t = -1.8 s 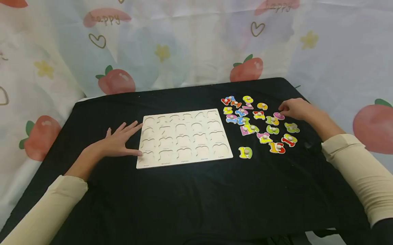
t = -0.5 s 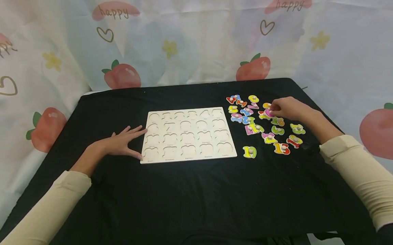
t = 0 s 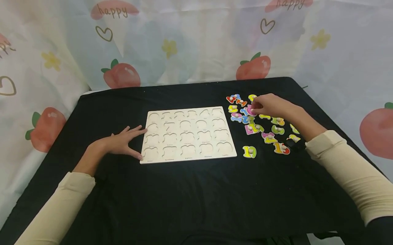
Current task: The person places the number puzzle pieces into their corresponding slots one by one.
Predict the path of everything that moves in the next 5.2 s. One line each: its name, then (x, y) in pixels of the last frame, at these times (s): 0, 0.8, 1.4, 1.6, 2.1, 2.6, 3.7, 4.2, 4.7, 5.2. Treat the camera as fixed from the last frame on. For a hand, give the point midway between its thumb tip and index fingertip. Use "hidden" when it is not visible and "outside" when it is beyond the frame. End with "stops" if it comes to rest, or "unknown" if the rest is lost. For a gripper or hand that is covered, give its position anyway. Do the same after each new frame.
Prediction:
pink number 0 puzzle piece: (252, 111) (241, 113) (222, 116) (216, 117) (205, 120) (192, 121) (171, 121) (161, 120) (154, 118) (153, 118)
right hand: (259, 113) (249, 114) (230, 117) (224, 118) (213, 120) (200, 121) (178, 120) (168, 120) (162, 116) (161, 117)

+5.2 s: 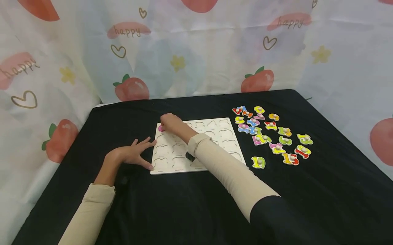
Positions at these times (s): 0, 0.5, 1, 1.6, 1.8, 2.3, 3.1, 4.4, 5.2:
orange number 1 puzzle piece: (247, 114) (247, 114) (247, 114) (247, 114) (247, 114) (246, 115) (230, 116) (184, 128) (174, 127)
right hand: (170, 127) (180, 124) (209, 120) (238, 114) (247, 114) (253, 115) (238, 115) (191, 128) (182, 127)

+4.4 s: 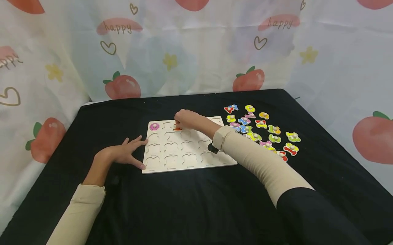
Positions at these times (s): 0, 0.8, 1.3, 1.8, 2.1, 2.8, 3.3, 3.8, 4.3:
orange number 1 puzzle piece: (177, 127) (167, 126) stops
blue number 2 puzzle piece: (233, 107) (233, 107) (233, 107) (233, 107) (233, 107) (233, 107) (232, 107) (232, 105) (223, 110)
right hand: (185, 127) (175, 126) (179, 125) (209, 110) (223, 107) (247, 110) (237, 107) (241, 104) (229, 111)

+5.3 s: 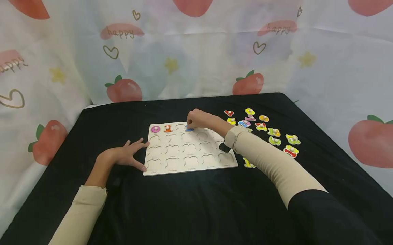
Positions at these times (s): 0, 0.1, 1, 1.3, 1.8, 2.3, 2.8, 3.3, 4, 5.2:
blue number 2 puzzle piece: (190, 128) (188, 128) (181, 129) stops
right hand: (195, 128) (193, 128) (186, 128) (186, 128) (195, 123) (215, 117) (234, 115) (248, 117) (267, 120) (288, 129)

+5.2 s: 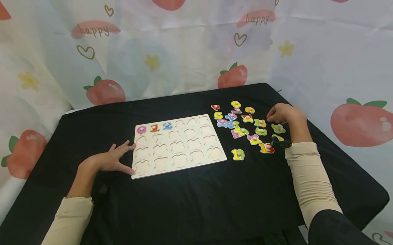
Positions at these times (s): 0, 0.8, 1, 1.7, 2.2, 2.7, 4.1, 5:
green number 3 puzzle piece: (261, 131) (261, 131) (261, 131) (261, 131) (261, 130) (232, 135) (199, 128) (181, 125)
right hand: (274, 119) (266, 120) (270, 118) (272, 128) (272, 130) (245, 131) (206, 126) (188, 123)

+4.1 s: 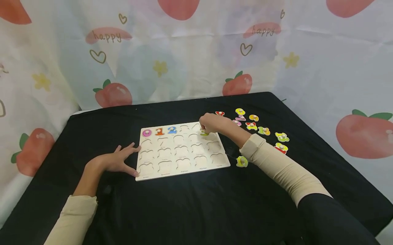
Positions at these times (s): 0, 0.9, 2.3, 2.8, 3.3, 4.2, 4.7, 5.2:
green number 3 puzzle piece: (204, 133) (186, 129) stops
red number 4 puzzle piece: (220, 113) (220, 113) hidden (219, 114) (212, 114) (198, 127) stops
right hand: (212, 131) (194, 128) (224, 112) (227, 114) (220, 116) (204, 129) (203, 129) (212, 119)

